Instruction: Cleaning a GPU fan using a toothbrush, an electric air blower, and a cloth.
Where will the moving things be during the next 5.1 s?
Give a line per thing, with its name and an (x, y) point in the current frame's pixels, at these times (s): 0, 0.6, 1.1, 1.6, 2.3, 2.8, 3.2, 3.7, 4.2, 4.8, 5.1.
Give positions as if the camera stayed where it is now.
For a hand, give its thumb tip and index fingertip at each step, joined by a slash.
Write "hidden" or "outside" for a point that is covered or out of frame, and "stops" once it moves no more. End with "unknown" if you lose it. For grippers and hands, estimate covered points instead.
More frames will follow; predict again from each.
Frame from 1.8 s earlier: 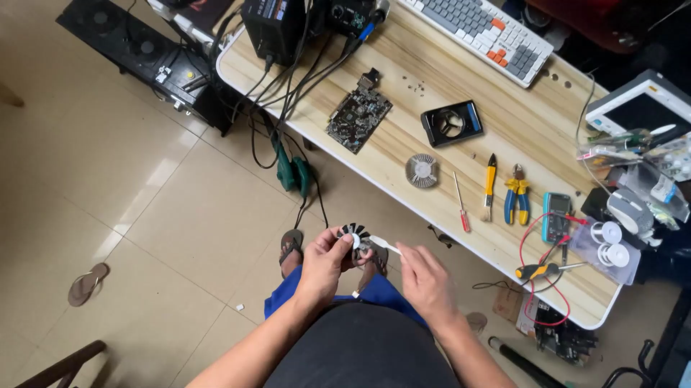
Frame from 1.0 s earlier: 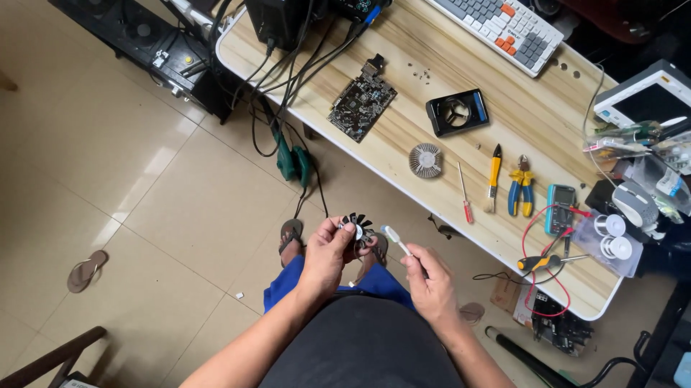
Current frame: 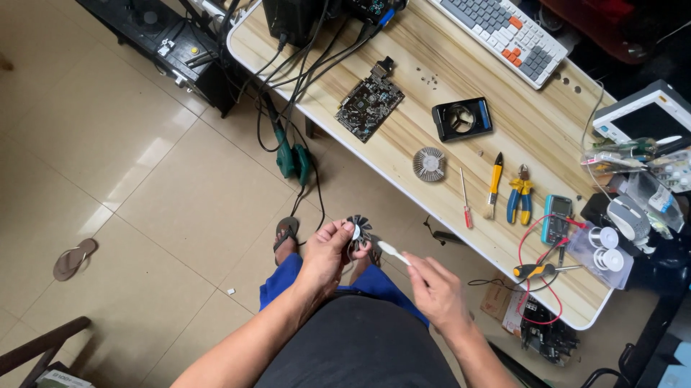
small black GPU fan: (356, 233) (359, 233) (361, 231) (363, 234) (365, 236) (365, 236) (362, 238) (367, 239) (369, 242) (356, 241) (346, 239)
white toothbrush: (399, 257) (391, 245) (402, 240) (408, 244) (407, 242) (403, 252) (406, 254) (417, 259) (422, 262) (388, 255) (407, 255)
left hand: (352, 224)/(355, 228) (355, 224)/(356, 227) (358, 221)/(358, 225) (361, 224)/(361, 231) (361, 226)/(360, 233) (363, 225)/(362, 239) (359, 228)/(359, 235) (363, 230)/(365, 236) (365, 235)/(372, 229) (357, 237)/(376, 220) (358, 238)/(376, 219)
right hand: (410, 270)/(403, 254) (402, 257)/(394, 242) (412, 254)/(406, 238) (418, 257)/(412, 242) (413, 254)/(410, 239) (413, 261)/(406, 249) (414, 265)/(409, 252) (425, 271)/(419, 256) (430, 274)/(425, 259) (401, 265)/(398, 253) (418, 267)/(415, 256)

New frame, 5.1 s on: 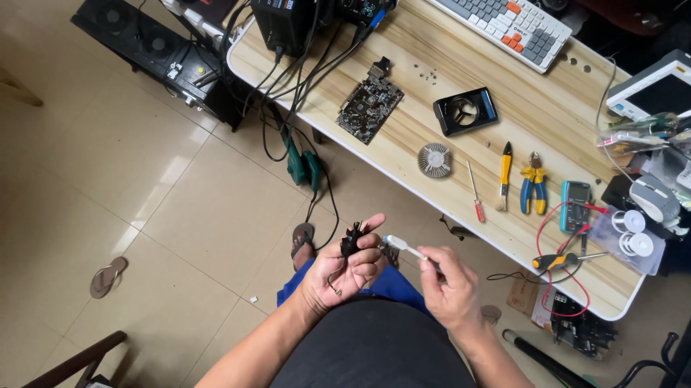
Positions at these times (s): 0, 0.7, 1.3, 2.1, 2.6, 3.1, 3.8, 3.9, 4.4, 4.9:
small black GPU fan: (352, 239) (369, 233) (374, 235) (366, 232) (372, 231) (375, 238) (364, 232) stops
white toothbrush: (413, 251) (407, 239) (410, 231) (421, 229) (402, 237) (400, 231) (409, 232) (404, 232) (397, 237) (400, 247)
left hand: (363, 237)/(381, 218) (368, 225)/(367, 221) (368, 228)/(368, 225) (361, 226)/(362, 223) (376, 238)/(367, 220) (378, 246)/(371, 225) (372, 238)/(365, 219) (367, 226)/(368, 218) (356, 224)/(362, 222) (356, 225)/(361, 221)
right hand: (425, 262)/(421, 251) (419, 250)/(411, 240) (421, 243)/(416, 238) (431, 241)/(429, 233) (415, 248)/(407, 238) (417, 244)/(409, 236) (423, 242)/(415, 233) (417, 245)/(409, 234) (411, 250)/(404, 240) (416, 256)/(408, 248)

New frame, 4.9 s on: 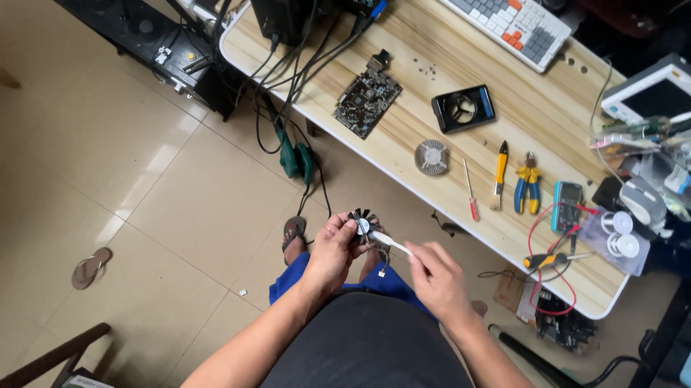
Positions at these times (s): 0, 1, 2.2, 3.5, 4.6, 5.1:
white toothbrush: (396, 245) (393, 229) (411, 231) (416, 234) (403, 242) (399, 248)
left hand: (352, 221)/(357, 217) (367, 227)/(372, 220) (362, 225)/(367, 219) (366, 224)/(375, 217) (365, 229)/(369, 225) (353, 230)/(358, 225)
right hand: (413, 255)/(405, 246) (408, 238)/(398, 229) (423, 241)/(414, 232) (425, 246)/(421, 236) (413, 254)/(409, 240) (412, 260)/(405, 247)

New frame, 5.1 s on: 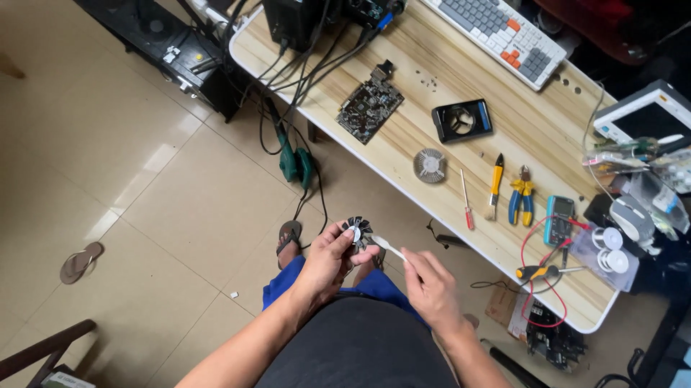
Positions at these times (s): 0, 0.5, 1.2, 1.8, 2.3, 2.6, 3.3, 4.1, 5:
white toothbrush: (395, 251) (386, 241) (390, 247) (395, 242) (407, 245) (394, 240) (385, 232) (403, 239) (409, 247)
left hand: (350, 232)/(355, 227) (350, 230)/(355, 228) (345, 232)/(354, 227) (349, 228)/(357, 228) (348, 224)/(351, 226) (355, 222)/(354, 223) (355, 219)/(357, 220) (352, 220)/(354, 229) (359, 227)/(360, 234)
right hand: (407, 263)/(401, 251) (401, 254)/(394, 242) (403, 255)/(395, 247) (406, 254)/(401, 244) (416, 259)/(413, 249) (403, 252)/(396, 242) (395, 243)/(388, 235) (413, 253)/(406, 243) (419, 262)/(414, 251)

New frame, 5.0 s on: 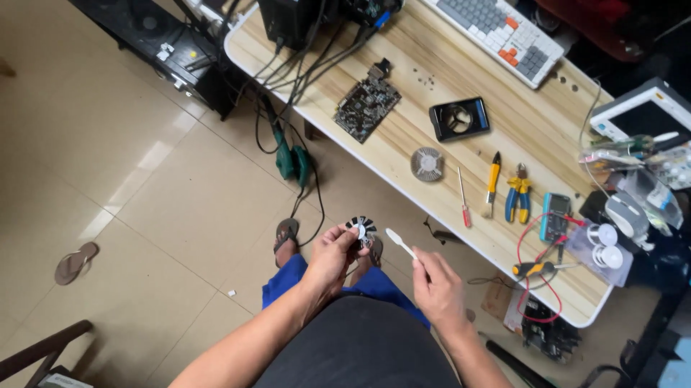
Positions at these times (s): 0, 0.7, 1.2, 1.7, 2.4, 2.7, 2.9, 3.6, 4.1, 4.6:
white toothbrush: (406, 248) (416, 259) (395, 252) (390, 249) (396, 246) (398, 245) (393, 239) (399, 241) (398, 231) (419, 243)
left hand: (356, 227)/(357, 235) (355, 227)/(358, 230) (360, 228)/(362, 231) (359, 228)/(358, 237) (360, 226)/(357, 241) (357, 224)/(357, 235) (362, 222)/(363, 232) (362, 217)/(363, 234) stops
right hand: (417, 263)/(412, 252) (419, 276)/(418, 266) (403, 269)/(396, 250) (400, 264)/(393, 247) (408, 262)/(399, 246) (409, 259)/(400, 243) (405, 255)/(397, 238) (410, 257)/(402, 240) (408, 247)/(402, 234) (426, 260)/(421, 248)

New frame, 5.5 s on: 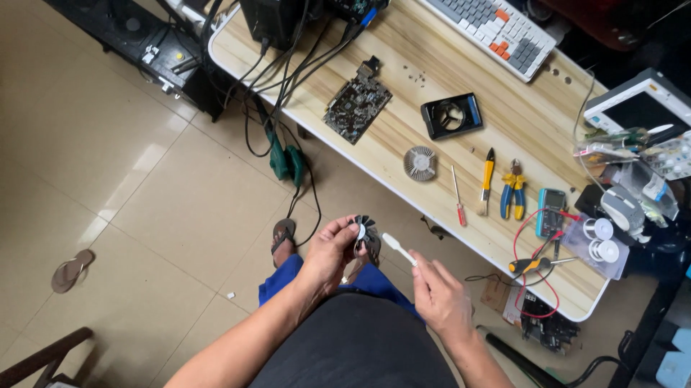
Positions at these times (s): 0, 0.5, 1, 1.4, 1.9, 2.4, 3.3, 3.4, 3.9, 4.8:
white toothbrush: (405, 253) (390, 246) (404, 246) (393, 244) (403, 243) (396, 242) (393, 242) (414, 247) (419, 258) (414, 255)
left hand: (357, 226)/(360, 220) (357, 226)/(358, 224) (357, 226)/(361, 223) (360, 224)/(360, 220) (355, 223)/(355, 221) (352, 224)/(350, 221) (355, 225)/(353, 225) (351, 224)/(349, 219) (357, 225)/(364, 219) (370, 245)/(363, 211)
right hand: (416, 271)/(411, 252) (403, 264)/(394, 246) (414, 263)/(408, 245) (406, 261)/(396, 243) (415, 260)/(409, 244) (408, 259)/(399, 246) (405, 258)/(400, 252) (424, 265)/(419, 258) (419, 274)/(412, 269) (415, 273)/(412, 262)

